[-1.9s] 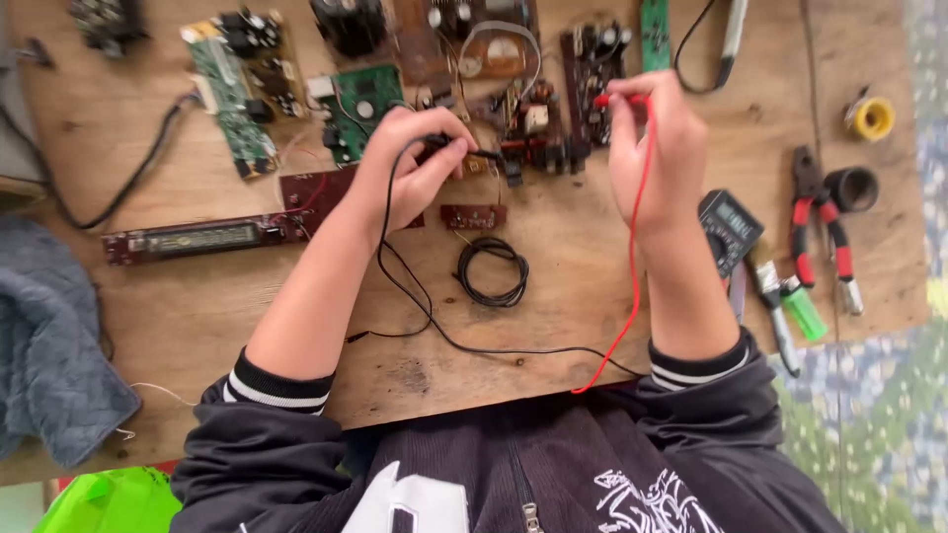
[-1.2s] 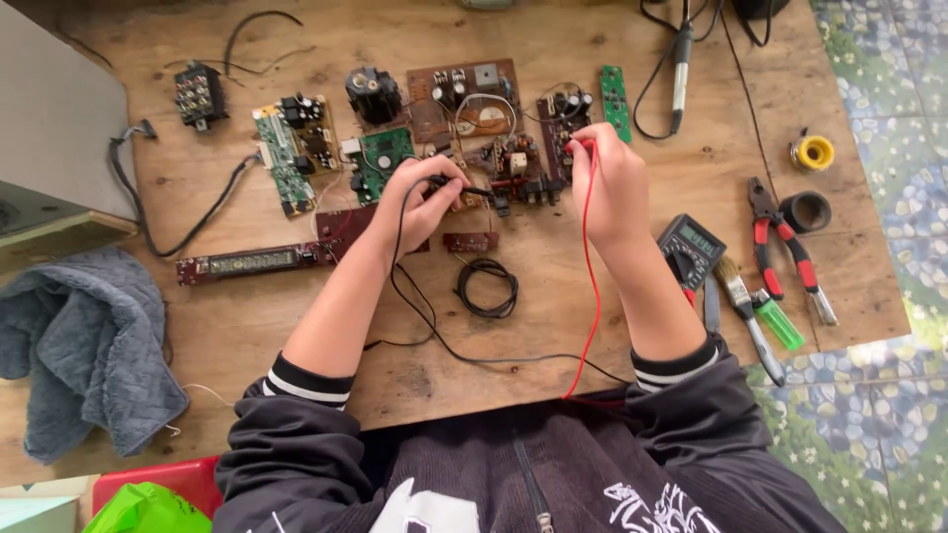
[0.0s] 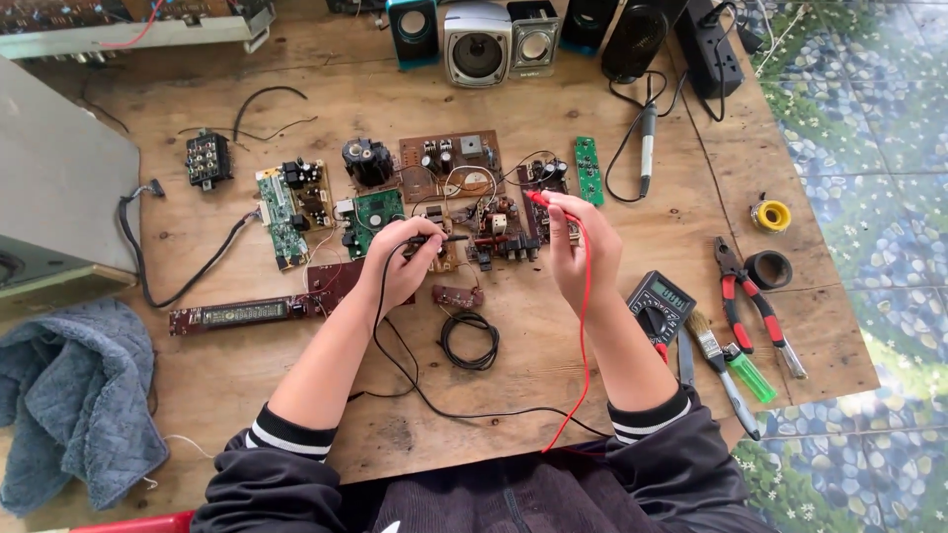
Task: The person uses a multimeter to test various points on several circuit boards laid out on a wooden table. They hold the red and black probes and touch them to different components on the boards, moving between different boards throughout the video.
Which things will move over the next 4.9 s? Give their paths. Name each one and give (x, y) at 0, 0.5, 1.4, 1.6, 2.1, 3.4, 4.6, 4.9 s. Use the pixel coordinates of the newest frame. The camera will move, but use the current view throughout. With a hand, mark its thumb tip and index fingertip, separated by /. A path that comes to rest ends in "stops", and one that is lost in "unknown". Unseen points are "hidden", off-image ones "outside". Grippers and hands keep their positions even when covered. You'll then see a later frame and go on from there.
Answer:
red multimeter probe: (551, 206) (542, 215) (506, 245) stops
left hand: (438, 232)/(444, 239) (444, 229)/(454, 227) (448, 227)/(450, 223) (451, 233)/(451, 227) (456, 239)/(454, 233) stops
right hand: (554, 206)/(550, 206) (569, 209)/(544, 213) (497, 245)/(502, 236) (495, 243)/(498, 235) (501, 243)/(495, 229) (501, 240)/(502, 242) stops

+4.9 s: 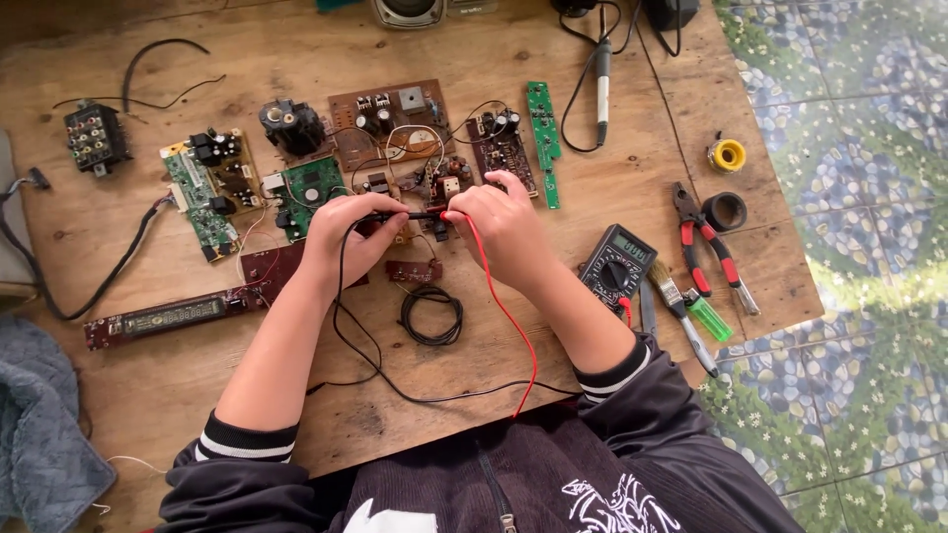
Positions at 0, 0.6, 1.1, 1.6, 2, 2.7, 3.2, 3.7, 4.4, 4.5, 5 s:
red multimeter probe: (455, 216) (453, 215) (452, 216) (454, 214) (453, 215) (455, 216) (447, 223) (448, 214) (459, 197) stops
black multimeter probe: (403, 215) (401, 215) (401, 214) (402, 216) (402, 215) (405, 215) (399, 221) (401, 218) (383, 203) stops
left hand: (403, 211)/(405, 208) (403, 211)/(405, 209) (404, 209)/(407, 207) (406, 209)/(408, 207) (407, 209)/(409, 207) (406, 209)/(408, 207) (406, 211)/(407, 208) (402, 208)/(407, 208) (389, 197)/(390, 194) (389, 204)/(387, 201) (387, 203)/(388, 203)
right hand: (449, 213)/(451, 212) (449, 213)/(451, 212) (448, 214)/(449, 210) (448, 215)/(447, 209) (447, 215)/(447, 210) (445, 217)/(445, 210) (445, 221)/(444, 212) (454, 216)/(449, 209) (468, 201)/(468, 195) stops

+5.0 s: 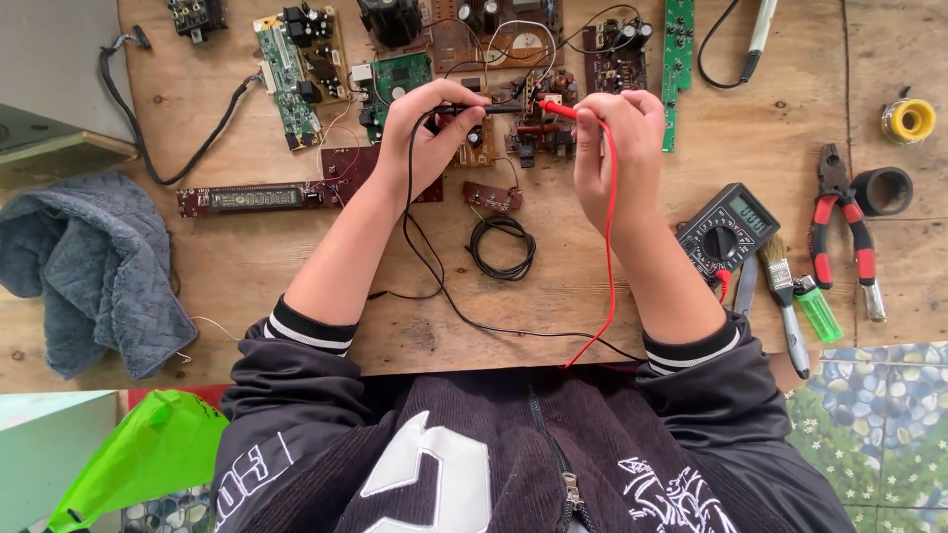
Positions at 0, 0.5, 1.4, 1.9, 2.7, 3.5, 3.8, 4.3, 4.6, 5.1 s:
red multimeter probe: (567, 111) (568, 114) (567, 108) (568, 102) (566, 88) (575, 88) (567, 102) (566, 91) (555, 95) (545, 111)
black multimeter probe: (481, 108) (480, 109) (479, 106) (480, 103) (486, 106) (489, 107) (488, 107) (478, 92) (462, 97) (458, 114)
right hand: (591, 111)/(578, 117) (594, 106)/(583, 115) (598, 104)/(584, 113) (606, 101)/(585, 107) (585, 99)/(571, 92) (601, 93)/(585, 91) (595, 105)/(573, 108) (589, 103)/(572, 103) (584, 106)/(567, 105) (553, 117)/(553, 108)

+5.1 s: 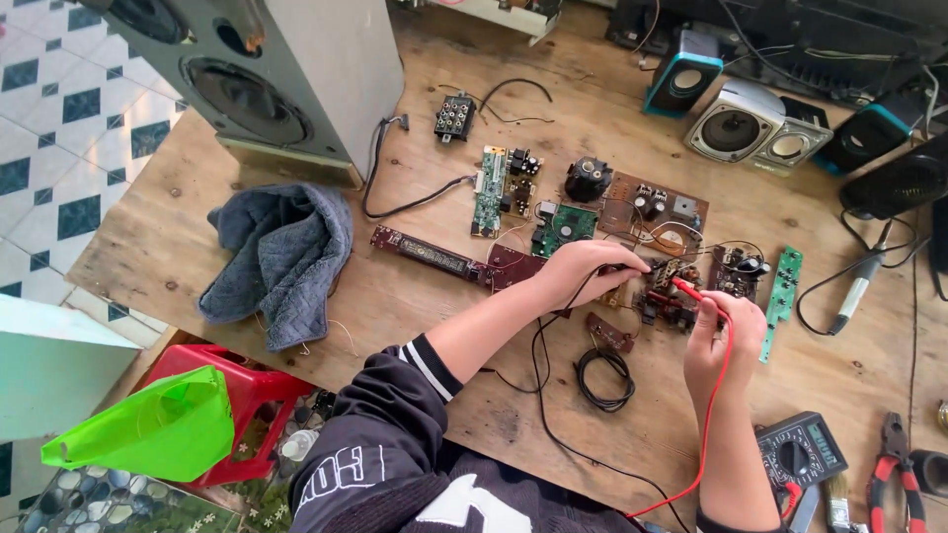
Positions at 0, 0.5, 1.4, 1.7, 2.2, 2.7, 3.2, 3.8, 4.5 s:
red multimeter probe: (693, 293) (692, 295) (694, 298) (693, 295) (692, 296) (701, 302) (712, 306) (704, 301) (701, 300)
black multimeter probe: (628, 268) (631, 277) (631, 280) (630, 279) (622, 277) (634, 277) (662, 283) (660, 275) (657, 274)
left hand: (638, 271)/(646, 270) (641, 281)/(652, 281) (644, 288)/(653, 285) (646, 287)/(652, 286) (642, 284)/(643, 285) (645, 285)/(649, 284) (654, 282)/(664, 282) (660, 279)/(666, 276) (658, 277)/(664, 274)

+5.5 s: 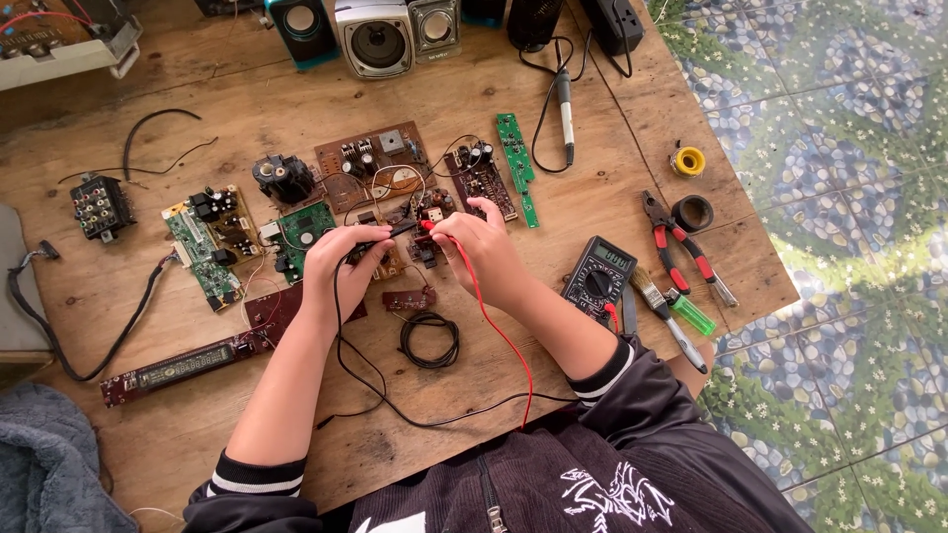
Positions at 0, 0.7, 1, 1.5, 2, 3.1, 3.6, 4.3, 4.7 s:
red multimeter probe: (434, 230) (433, 229) (434, 229) (434, 231) (432, 233) (522, 195) (515, 193) (513, 199) (514, 207)
black multimeter probe: (385, 234) (384, 235) (385, 236) (385, 237) (381, 239) (392, 254) (476, 239) (486, 222) (486, 229)
left hand: (390, 238)/(391, 237) (388, 239)/(389, 237) (387, 239)/(389, 236) (387, 238)/(388, 238) (388, 240)/(391, 236) (405, 252)/(404, 254) (489, 230)/(486, 230) (498, 222)/(494, 223) (495, 218)/(488, 220)
right hand: (435, 237)/(434, 238) (435, 239)/(432, 238) (434, 238)/(433, 238) (435, 237)/(434, 237) (436, 239)/(433, 239) (518, 172)/(519, 192) (517, 178)/(520, 198) (510, 180)/(518, 195) (510, 180)/(514, 202)

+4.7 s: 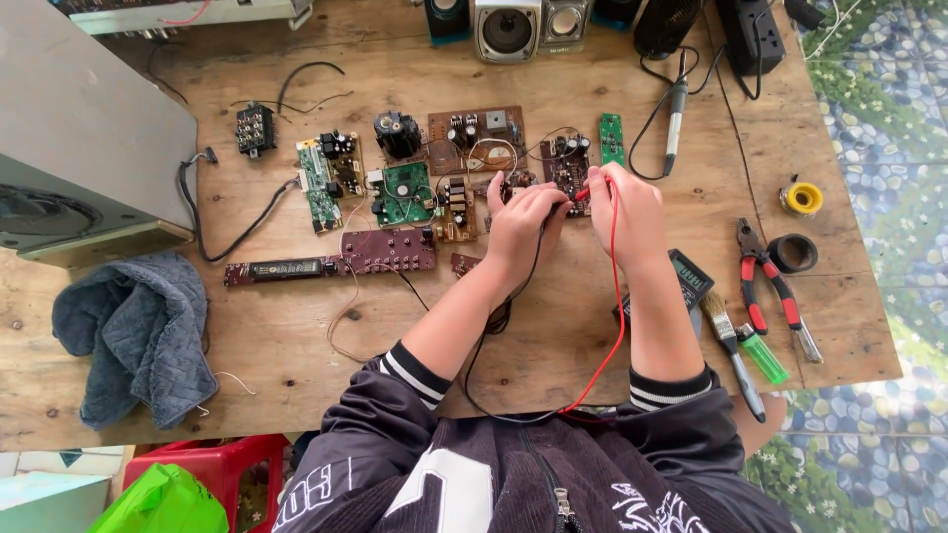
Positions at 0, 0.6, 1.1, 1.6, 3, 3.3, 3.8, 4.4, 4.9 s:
red multimeter probe: (590, 190) (594, 189) (592, 189) (591, 189) (591, 186) (589, 186) (589, 187) (615, 169) (657, 140)
right hand: (592, 161)/(591, 186) (602, 162)/(595, 188) (598, 164)/(590, 190) (598, 165)/(591, 190) (593, 168)/(591, 187) (591, 168)/(591, 187) (592, 169)/(592, 187) (626, 156)/(618, 176) (659, 151)/(657, 137)

